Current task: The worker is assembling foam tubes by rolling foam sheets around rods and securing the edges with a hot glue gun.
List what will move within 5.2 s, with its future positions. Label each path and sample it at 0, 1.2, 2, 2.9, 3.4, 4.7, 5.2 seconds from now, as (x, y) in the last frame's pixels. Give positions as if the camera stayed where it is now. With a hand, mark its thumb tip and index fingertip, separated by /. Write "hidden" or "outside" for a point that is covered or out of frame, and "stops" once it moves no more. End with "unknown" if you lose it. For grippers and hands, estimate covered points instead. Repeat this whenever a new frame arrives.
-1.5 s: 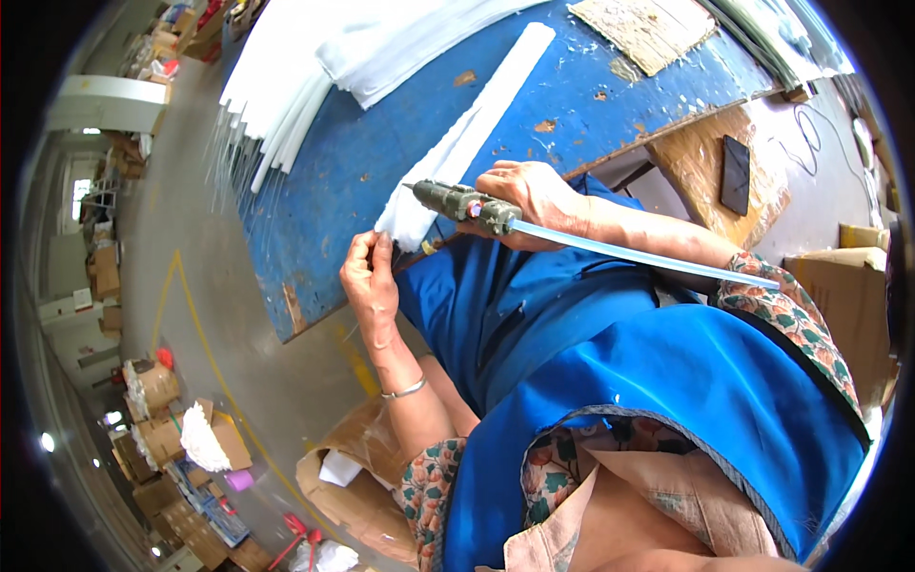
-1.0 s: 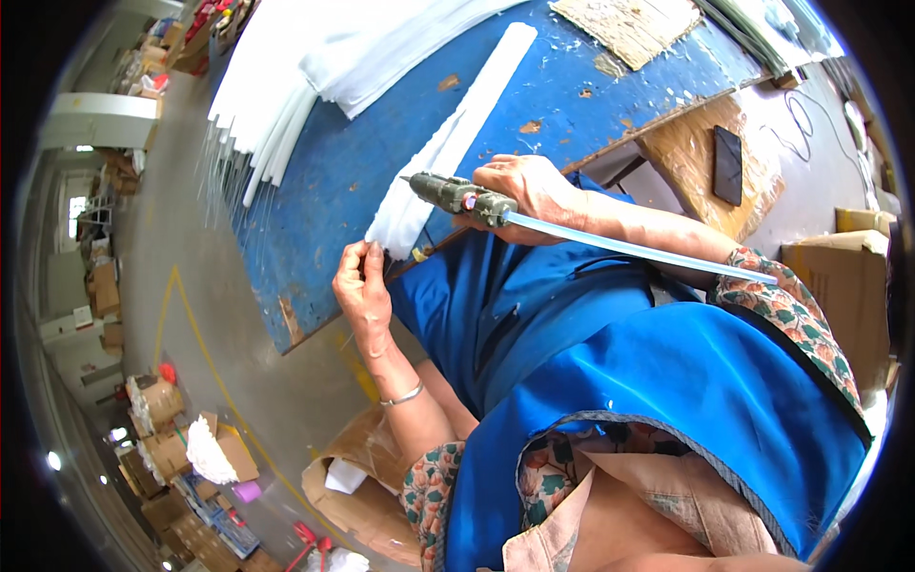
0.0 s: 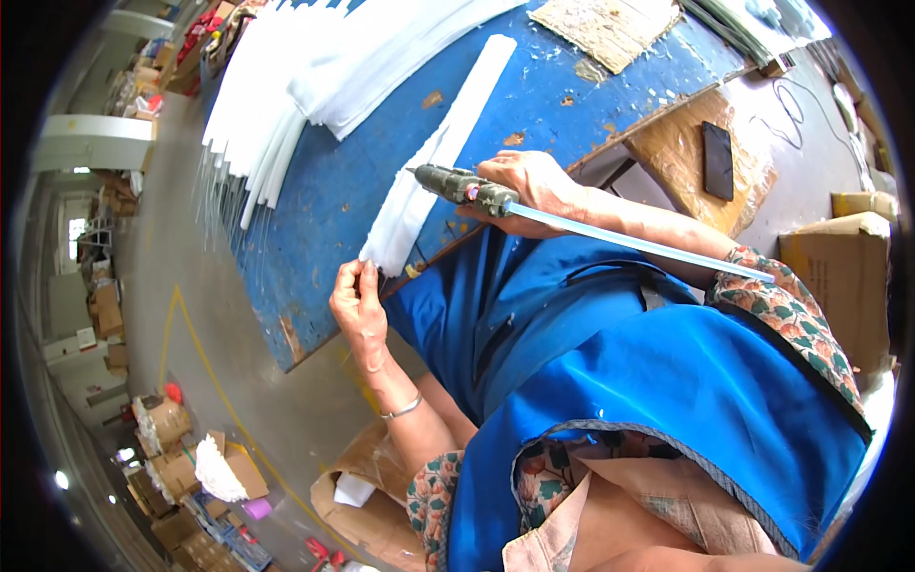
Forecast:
dark green hot glue gun: (466, 189) (485, 166) (491, 152) (497, 144) (500, 148) (506, 139) (612, 10)
right hand: (466, 210)/(495, 194) (482, 191)/(506, 172) (484, 176)/(520, 165) (493, 172)/(525, 160) (494, 176)/(527, 162) (501, 166)/(533, 157) outside/(601, 21)

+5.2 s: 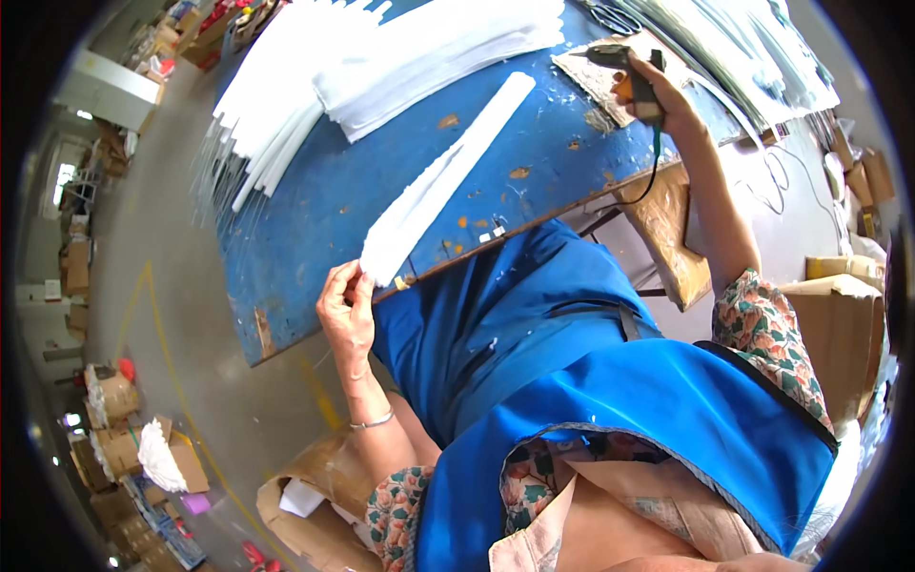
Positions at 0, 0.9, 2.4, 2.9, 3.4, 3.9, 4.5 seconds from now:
white foam tube with wire rod: (440, 179) (450, 183) (446, 185) (453, 170) (454, 166) (453, 163) (449, 170)
left hand: (367, 272)/(361, 263) (365, 277)/(366, 267) (373, 293)/(369, 272) (432, 303)/(390, 230) (443, 254)/(415, 166) (464, 213)/(443, 131) (443, 205)/(427, 134)
right hand: (630, 55)/(616, 76) (517, 73)/(532, 75) (515, 74)/(530, 76) (509, 77)/(524, 79) (493, 79)/(511, 82) (489, 82)/(509, 84) (485, 84)/(504, 83)

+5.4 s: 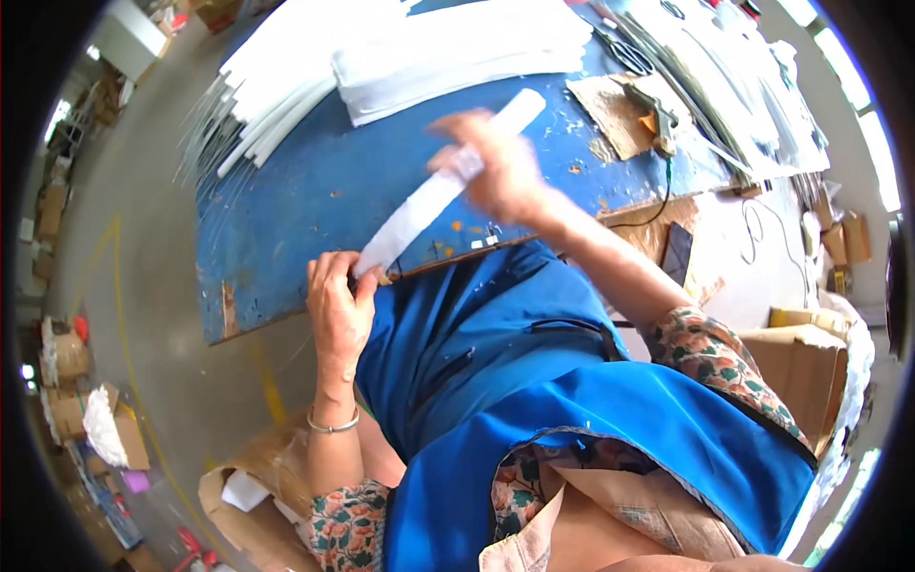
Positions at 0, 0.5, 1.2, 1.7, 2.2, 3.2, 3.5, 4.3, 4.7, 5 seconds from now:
white foam tube with wire rod: (440, 189) (437, 185) (430, 208) (428, 213) (430, 213) (446, 227) (450, 228) (402, 237) (420, 316) (433, 319)
left hand: (375, 268)/(358, 260) (367, 271)/(351, 268) (350, 297)/(334, 281) (230, 347)/(241, 351) (346, 303)/(361, 314) (428, 364)/(395, 316) (344, 356)/(352, 361) (399, 256)/(412, 258) (413, 374)/(392, 333) (451, 340)/(433, 284)
right hand: (443, 166)/(437, 134) (432, 167)/(434, 126) (429, 244)/(406, 199) (432, 236)/(414, 194) (436, 233)/(418, 194) (441, 309)/(428, 321) (439, 308)/(426, 319) (442, 342)/(430, 340) (450, 290)/(425, 285) (435, 357)/(416, 335)

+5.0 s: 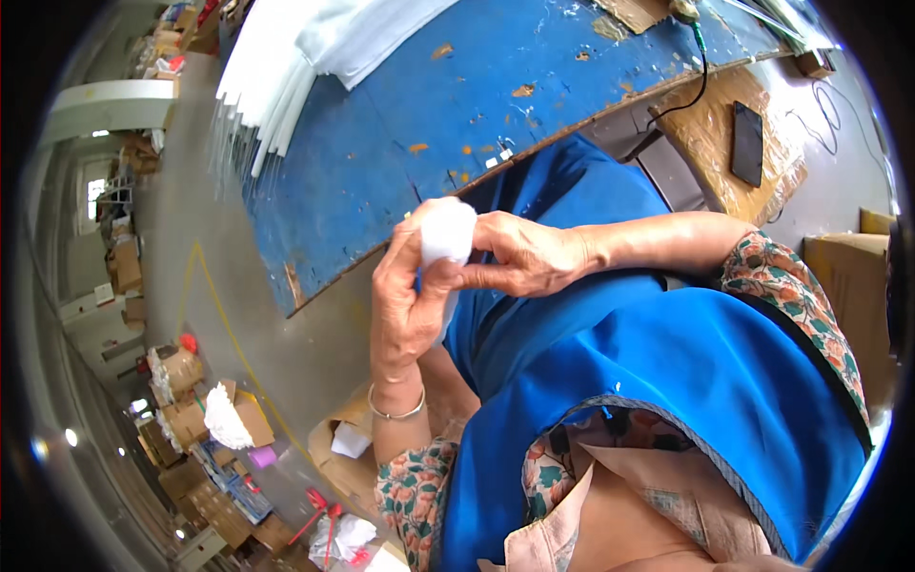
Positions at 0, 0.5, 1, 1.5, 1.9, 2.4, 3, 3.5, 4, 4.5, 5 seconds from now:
dark green hot glue gun: (685, 9) hidden hidden hidden (694, 18) outside (620, 70) (628, 248) (608, 267) (616, 239) (603, 256)
white foam tube with wire rod: (446, 250) (456, 281) (468, 282) (478, 292) (473, 307) (476, 300) (465, 288) (484, 294) stops
left hand: (458, 269)/(443, 215) (487, 312)/(455, 261) (495, 292)/(463, 239) (505, 320)/(486, 259) (507, 335)/(469, 262) (513, 324)/(466, 254) (502, 303)/(467, 250) (526, 305)/(489, 250) (526, 305)/(501, 269) (524, 309)/(498, 269) (528, 307)/(506, 271)
right hand: (454, 288)/(438, 268) (519, 276)/(509, 246) (501, 295)/(495, 271) (521, 299)/(519, 284) (660, 1)/outside outside (670, 145)/(626, 104) (643, 309)/(640, 246) (626, 307)/(649, 247) (639, 275)/(645, 227) (634, 306)/(652, 241)

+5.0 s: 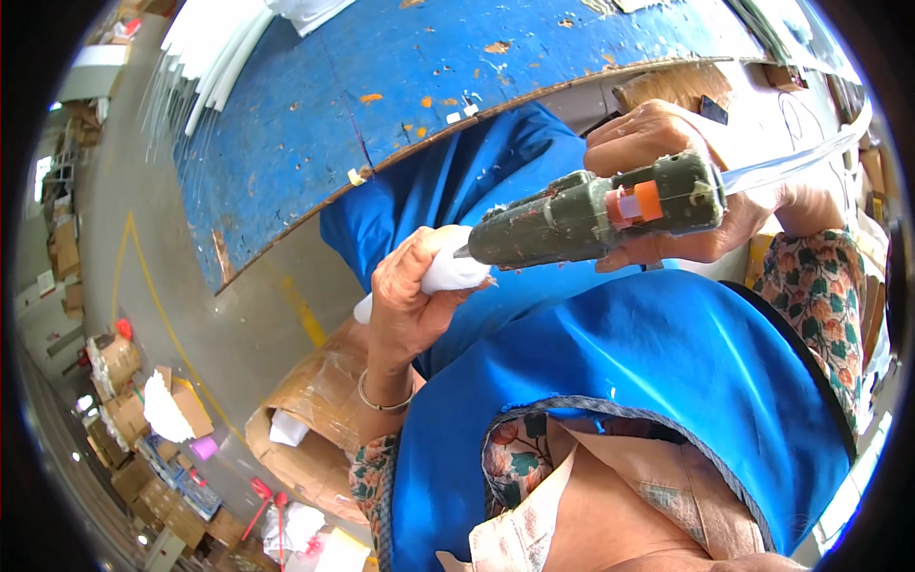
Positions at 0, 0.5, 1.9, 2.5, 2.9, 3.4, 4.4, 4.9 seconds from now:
dark green hot glue gun: (595, 216) (612, 228) (708, 16) stops
white foam tube with wire rod: (446, 266) (441, 249) (451, 221) (459, 222) (452, 220) (456, 223) (454, 229) (457, 236)
left hand: (489, 277)/(466, 235) (473, 270)/(454, 225) (435, 214)/(408, 172) (452, 217)/(435, 177) (444, 215)/(416, 180) (453, 210)/(437, 184) (431, 214)/(422, 191) (439, 217)/(436, 200)
right hand: (622, 276)/(646, 206) (627, 275)/(631, 203) (494, 213)/(469, 184) (494, 218)/(478, 192) (490, 202)/(470, 183) (484, 209)/(470, 185) (472, 203)/(459, 191) (474, 207)/(466, 196)

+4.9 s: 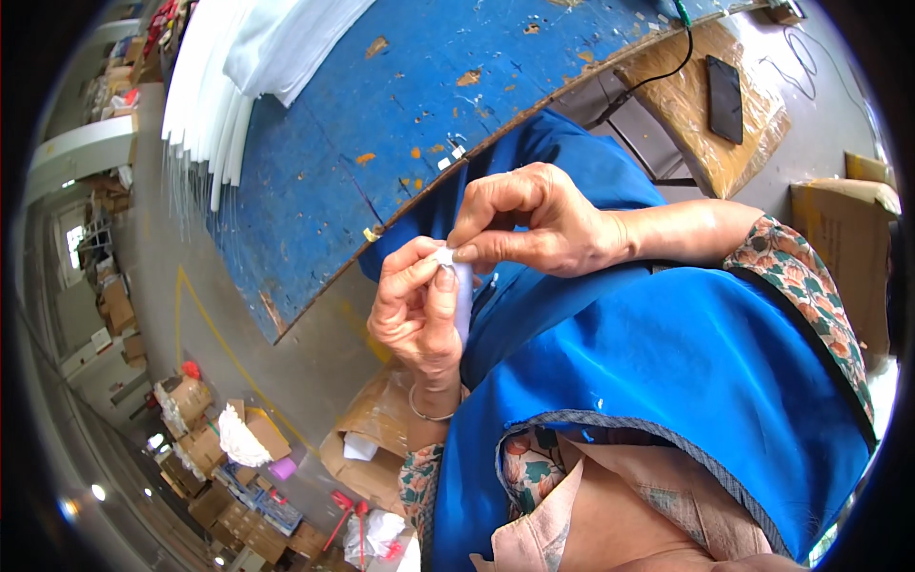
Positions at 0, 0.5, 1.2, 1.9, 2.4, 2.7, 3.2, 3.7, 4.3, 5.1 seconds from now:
white foam tube with wire rod: (459, 292) (457, 297) (473, 283) (472, 318) (464, 322) (410, 323) (442, 300) (453, 246) (275, 247) (125, 271)
left hand: (442, 274)/(435, 261) (444, 274)/(431, 266) (463, 265)/(455, 260) (473, 273)/(430, 223) (468, 266)/(422, 210) (387, 264)/(337, 226) (447, 231)/(341, 194) (408, 298)/(452, 275) (288, 270)/(311, 239) (173, 244)/(202, 188)
right hand: (467, 264)/(460, 253) (464, 265)/(447, 257) (471, 261)/(458, 239) (492, 274)/(479, 262) (490, 277)/(477, 261) (498, 213)/(485, 188) (430, 220)/(428, 221) (468, 78)/(457, 84) (417, 23)/(404, 44) (394, 238)/(376, 243)

